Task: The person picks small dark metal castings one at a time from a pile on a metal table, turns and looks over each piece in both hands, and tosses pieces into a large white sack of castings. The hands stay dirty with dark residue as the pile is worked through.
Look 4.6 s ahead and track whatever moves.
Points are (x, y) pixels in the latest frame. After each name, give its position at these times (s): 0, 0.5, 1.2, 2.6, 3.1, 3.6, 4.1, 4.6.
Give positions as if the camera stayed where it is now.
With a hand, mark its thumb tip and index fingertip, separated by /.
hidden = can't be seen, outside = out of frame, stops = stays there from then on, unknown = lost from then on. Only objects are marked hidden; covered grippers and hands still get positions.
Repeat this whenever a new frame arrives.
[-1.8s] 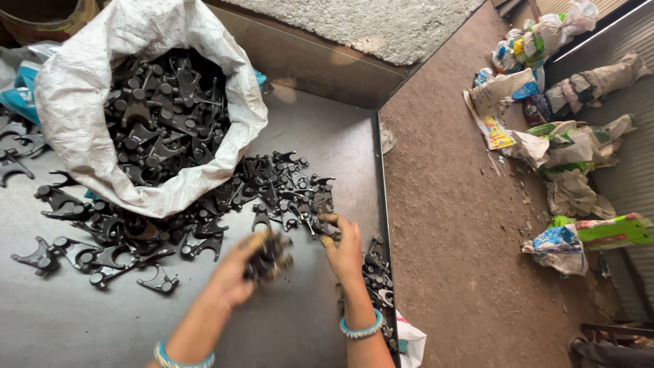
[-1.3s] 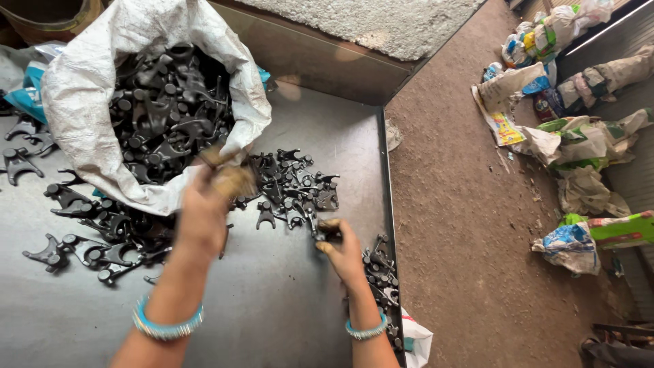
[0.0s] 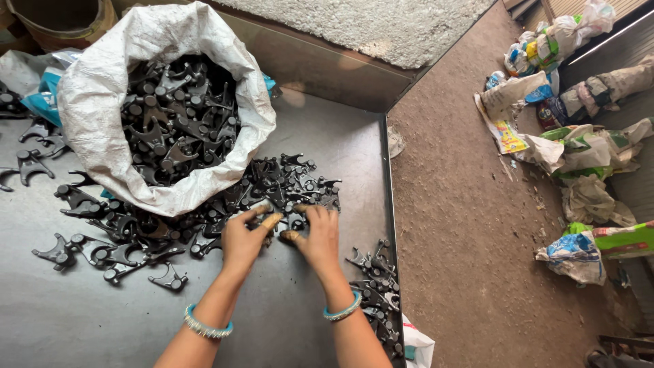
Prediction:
handful of dark metal castings: hidden hidden (224, 276) (269, 301) (259, 297) (257, 277) (266, 296) (244, 292)
dark forked metal casting: hidden (281, 280) (277, 302) (295, 292) (292, 290) (283, 279) hidden hidden
dark forked metal casting: hidden hidden (287, 272) (287, 272) (287, 272) (287, 272) (306, 265) (294, 289)
left hand: (277, 218)/(271, 209) (281, 249)/(273, 233) (209, 269)/(218, 258) (273, 280)/(277, 275) (251, 276)/(265, 274) (261, 254)/(264, 241) (252, 272)/(270, 273) (231, 268)/(245, 266)
right hand: (287, 235)/(299, 212) (308, 289)/(308, 276) (296, 309)/(298, 283) (310, 294)/(308, 287) (305, 289)/(304, 277) (294, 286)/(300, 270) (301, 273)/(307, 255) (298, 292)/(302, 275)

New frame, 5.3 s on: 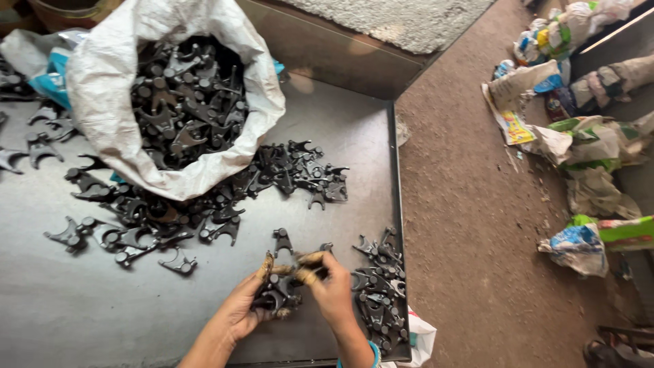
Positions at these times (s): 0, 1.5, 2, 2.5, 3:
handful of dark metal castings: (277, 293) (240, 152) hidden hidden hidden
dark forked metal casting: (326, 248) (272, 260) (298, 260) (306, 277) (305, 267)
left hand: (265, 269)/(277, 269) (210, 128)/(242, 129) (256, 230)/(257, 221) (265, 260)/(265, 250) (262, 265)/(264, 255)
right hand: (300, 273)/(305, 263) (290, 261)/(271, 254) (307, 281)/(304, 251) (307, 291)/(317, 266) (303, 274)/(315, 246)

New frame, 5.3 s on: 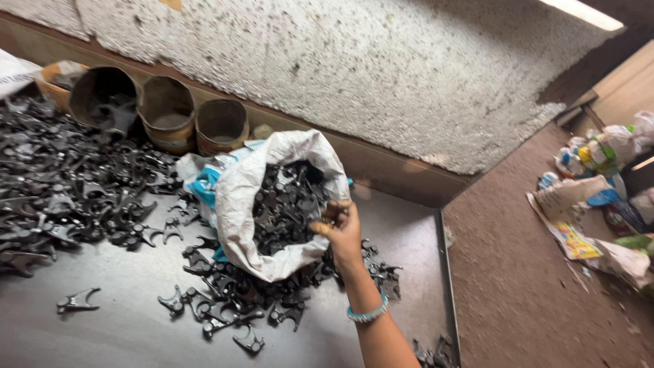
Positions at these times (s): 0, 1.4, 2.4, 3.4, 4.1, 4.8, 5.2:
pile of dark metal castings: hidden (261, 294) (310, 310) (326, 335) (320, 338) (319, 335) (308, 320)
left hand: outside/(293, 357) (197, 351)/(199, 279) outside/(325, 354) (310, 332)/(306, 311) (304, 322)/(299, 311) (304, 322)/(291, 298) (290, 327)/(290, 298)
right hand: (312, 225)/(331, 205) (425, 366)/(436, 356) (338, 273)/(337, 269) (341, 304)/(338, 297) outside/(364, 339) outside/(352, 343) outside/(353, 353)

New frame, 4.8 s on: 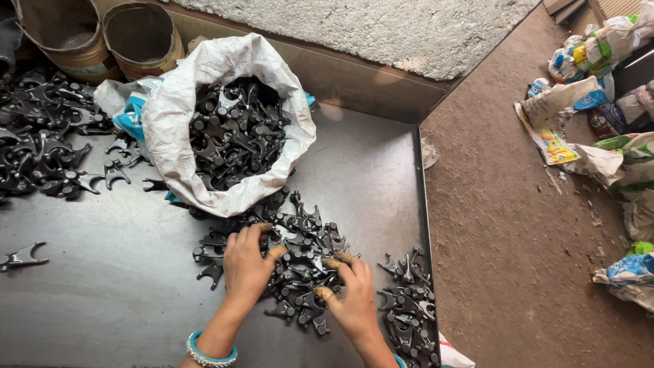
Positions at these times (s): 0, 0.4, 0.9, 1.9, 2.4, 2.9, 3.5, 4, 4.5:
pile of dark metal castings: (286, 261) (276, 246) stops
dark forked metal casting: hidden hidden (308, 284) (291, 271) (134, 139) hidden hidden hidden hidden
dark forked metal casting: hidden (326, 265) (331, 283) (318, 262) (338, 260) (356, 259) hidden hidden hidden
dark forked metal casting: hidden hidden hidden hidden hidden hidden hidden (349, 310) (360, 296)
left hand: (281, 249)/(265, 228) (270, 254)/(265, 228) (295, 282)/(305, 271) (293, 278)/(289, 264) (154, 127)/(133, 116) (147, 81)/(127, 69) (284, 309)/(264, 279) (306, 329)/(289, 262) (306, 297)/(293, 256)
right hand: (319, 291)/(328, 262) (325, 292)/(330, 270) (342, 296)/(344, 276) (317, 268)/(320, 255) unknown

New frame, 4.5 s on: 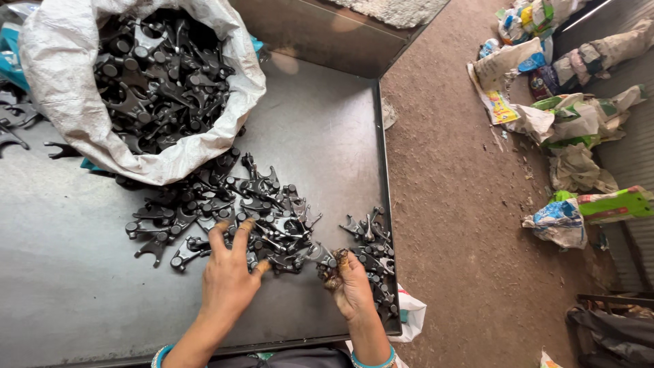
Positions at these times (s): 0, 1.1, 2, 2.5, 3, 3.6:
handful of dark metal castings: hidden (254, 287) (240, 287) (239, 277) (268, 300) (165, 79)
shiny forked metal casting: hidden hidden (319, 270) (247, 273) hidden hidden
left hand: (267, 264)/(250, 224) (249, 268)/(263, 273) (233, 269)/(248, 266) (223, 252)/(242, 253) (262, 278)/(275, 275) (127, 102)/(177, 91)
right hand: (342, 254)/(334, 256) (337, 267)/(326, 258) (333, 262)/(338, 256) (280, 298)/(290, 267) (295, 284)/(296, 268) (293, 271)/(301, 257)

